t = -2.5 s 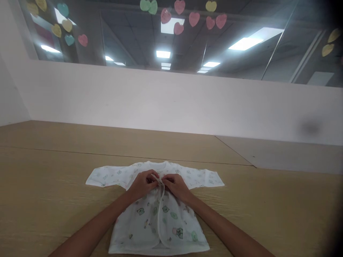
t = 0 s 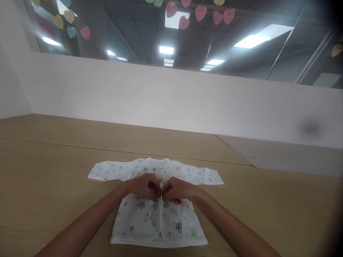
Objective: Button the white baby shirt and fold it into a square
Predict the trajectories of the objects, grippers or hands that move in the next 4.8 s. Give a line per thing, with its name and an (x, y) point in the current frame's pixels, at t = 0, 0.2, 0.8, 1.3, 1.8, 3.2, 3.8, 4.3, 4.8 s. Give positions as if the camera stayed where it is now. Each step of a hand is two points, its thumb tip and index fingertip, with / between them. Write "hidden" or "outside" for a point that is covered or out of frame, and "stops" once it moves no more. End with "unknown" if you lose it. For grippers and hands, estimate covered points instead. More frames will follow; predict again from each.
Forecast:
left hand: (158, 202)/(161, 199) (158, 200)/(160, 197) (158, 199)/(156, 193) (158, 198)/(153, 191) (158, 198)/(153, 191) (163, 192)/(166, 188) (159, 199)/(161, 186) stops

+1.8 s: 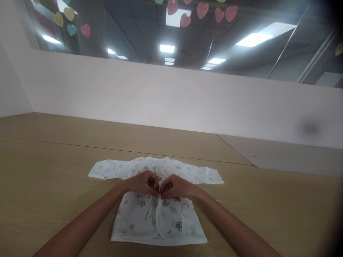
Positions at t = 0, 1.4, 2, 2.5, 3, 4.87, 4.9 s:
white patterned baby shirt: (160, 199) (159, 200) (159, 200) (159, 200) (159, 201) (162, 148) (162, 144)
left hand: (158, 197)/(153, 190) (163, 191)/(166, 187) (159, 198)/(162, 185) (160, 198)/(160, 184) (158, 200)/(159, 185) (117, 131)/(115, 130) (116, 126)/(114, 125)
right hand: (164, 198)/(163, 198) (162, 200)/(162, 199) (163, 200)/(164, 200) (163, 200)/(164, 200) (163, 197)/(165, 200) (204, 134)/(207, 139) (207, 129)/(209, 133)

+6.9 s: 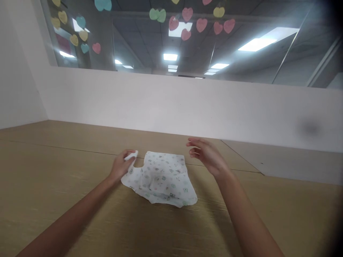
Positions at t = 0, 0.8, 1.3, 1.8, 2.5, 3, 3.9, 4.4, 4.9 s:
white patterned baby shirt: (165, 178) (164, 179) (164, 190) (161, 182) (162, 181) (162, 180) (167, 160) (160, 215) (158, 214)
left hand: (134, 156)/(135, 153) (134, 184)/(141, 186) (136, 190)/(141, 194) (139, 165)/(142, 166) (144, 168)/(142, 169) (144, 168)/(142, 169) (141, 145)/(141, 143) (136, 143)/(132, 142) (127, 172)/(119, 170)
right hand: (191, 141)/(188, 140) (199, 193)/(191, 193) (202, 200)/(195, 198) (187, 171)/(184, 172) (183, 171)/(183, 170) (183, 171)/(183, 169) (204, 148)/(202, 148) (205, 149)/(203, 150) (201, 187)/(198, 181)

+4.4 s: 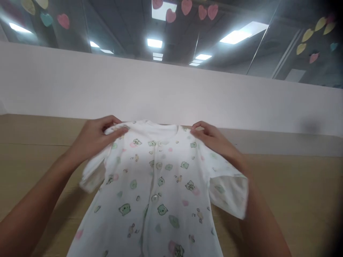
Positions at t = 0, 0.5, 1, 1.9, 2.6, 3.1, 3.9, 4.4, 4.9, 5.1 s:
white patterned baby shirt: (155, 191) (152, 194) (152, 187) (153, 185) stops
left hand: (127, 130)/(122, 129) (118, 162)/(110, 161) (113, 152)/(108, 155) (152, 157)/(151, 159) (152, 160)/(153, 160) (152, 160)/(153, 161) (153, 158)/(153, 161) (154, 158)/(154, 161) (155, 166)/(156, 159) (152, 171)/(157, 161)
right hand: (193, 131)/(191, 133) (189, 167)/(186, 163) (193, 151)/(196, 150) (161, 161)/(162, 161) (156, 161)/(155, 161) (158, 161)/(155, 160) (157, 161)/(155, 157) (157, 160)/(155, 157) (158, 163)/(155, 163) (158, 170)/(155, 169)

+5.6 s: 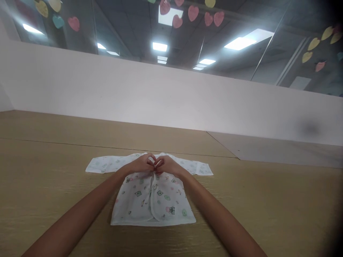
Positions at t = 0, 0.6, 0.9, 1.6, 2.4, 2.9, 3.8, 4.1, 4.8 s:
left hand: (155, 169)/(156, 161) (157, 178)/(157, 169) (154, 188)/(156, 180) (153, 184)/(158, 172) (150, 160)/(152, 158) (152, 161)/(154, 162) (151, 160)/(153, 158) (152, 160)/(153, 159) (153, 162)/(155, 160)
right hand: (158, 171)/(155, 167) (158, 181)/(160, 182) (156, 190)/(157, 189) (157, 188)/(159, 188) (159, 162)/(158, 163) (157, 161)/(159, 164) (157, 163)/(157, 167) (160, 165)/(156, 166) (155, 165)/(156, 167)

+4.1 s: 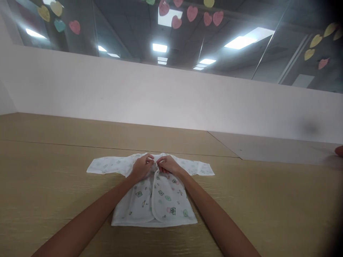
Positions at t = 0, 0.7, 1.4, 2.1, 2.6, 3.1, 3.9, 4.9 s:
left hand: (152, 161)/(154, 159) (154, 162)/(155, 160) (152, 161)/(154, 161) (150, 164)/(154, 160) (152, 169)/(157, 164) (157, 173)/(159, 166) (155, 173)/(156, 164) (156, 170)/(156, 162)
right hand: (160, 166)/(157, 166) (156, 165)/(157, 167) (157, 165)/(155, 166) (159, 163)/(157, 164) (158, 174)/(162, 176) (159, 176)/(162, 176) (159, 176)/(159, 176) (157, 174)/(157, 176)

